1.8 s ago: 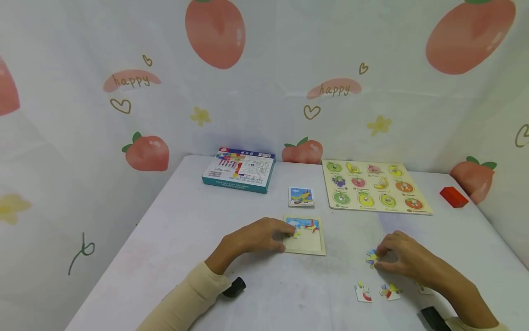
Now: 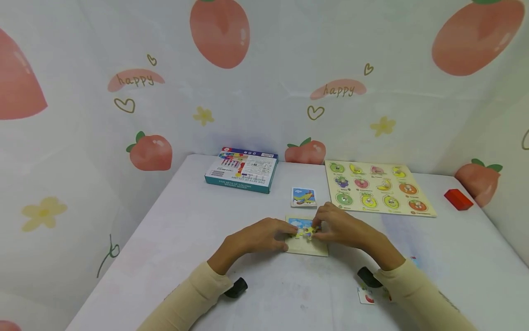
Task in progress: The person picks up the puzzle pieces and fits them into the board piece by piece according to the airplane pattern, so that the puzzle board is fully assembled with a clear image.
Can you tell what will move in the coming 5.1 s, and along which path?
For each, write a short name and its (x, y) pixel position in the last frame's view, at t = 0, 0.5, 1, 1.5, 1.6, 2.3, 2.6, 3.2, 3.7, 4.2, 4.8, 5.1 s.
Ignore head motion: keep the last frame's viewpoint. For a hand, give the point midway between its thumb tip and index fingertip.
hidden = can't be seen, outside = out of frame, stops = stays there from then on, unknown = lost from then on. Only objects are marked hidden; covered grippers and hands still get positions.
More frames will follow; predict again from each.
left hand: (292, 243) (292, 243) (292, 242) (292, 243) (292, 243) (296, 248) stops
right hand: (312, 236) (308, 238) (306, 238) (307, 240) (307, 240) (307, 240) (307, 240) (309, 238) (343, 243) (389, 250) (412, 257) (414, 263)

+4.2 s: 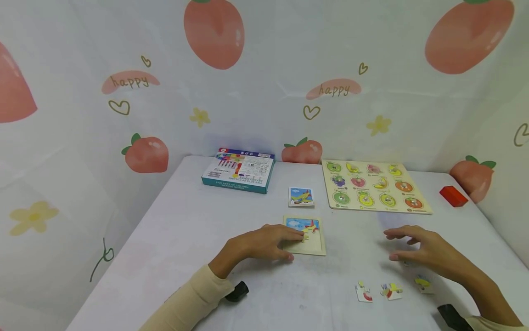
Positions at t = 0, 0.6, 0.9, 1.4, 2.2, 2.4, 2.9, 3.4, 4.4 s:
right hand: (386, 248) (409, 254) (411, 260) (410, 260) (409, 260) (409, 260) (407, 259) stops

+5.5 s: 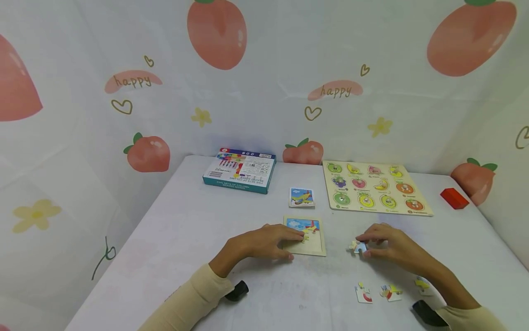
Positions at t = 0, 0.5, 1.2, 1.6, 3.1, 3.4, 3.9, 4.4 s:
blue edge puzzle piece: (357, 247) (328, 240) (315, 235) stops
right hand: (357, 249) (330, 241) (314, 238) stops

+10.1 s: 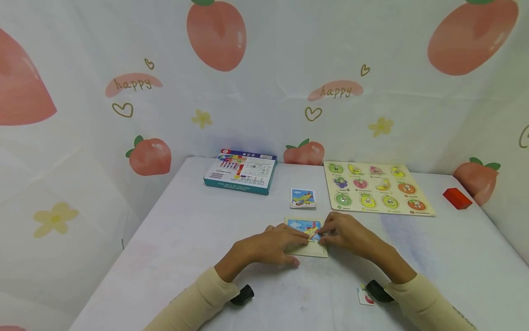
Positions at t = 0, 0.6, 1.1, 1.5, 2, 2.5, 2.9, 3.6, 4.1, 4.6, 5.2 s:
left hand: (304, 255) (304, 255) (304, 256) (304, 255) (304, 254) (307, 257) (307, 255) (296, 249) (287, 247) stops
right hand: (317, 242) (318, 238) (318, 231) (315, 232) (315, 235) (314, 235) (315, 235) (351, 269) (366, 294) (367, 303) (363, 304)

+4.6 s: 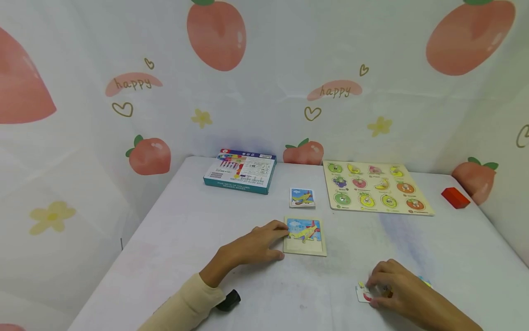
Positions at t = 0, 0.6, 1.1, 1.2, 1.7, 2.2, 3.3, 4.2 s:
white corner puzzle piece with red mark: (364, 293) (362, 292) (358, 290) (356, 288) (339, 266) (310, 250) (293, 244) (292, 244)
right hand: (366, 301) (362, 302) (358, 298) (357, 295) (341, 271) (313, 255) (295, 248) (295, 248)

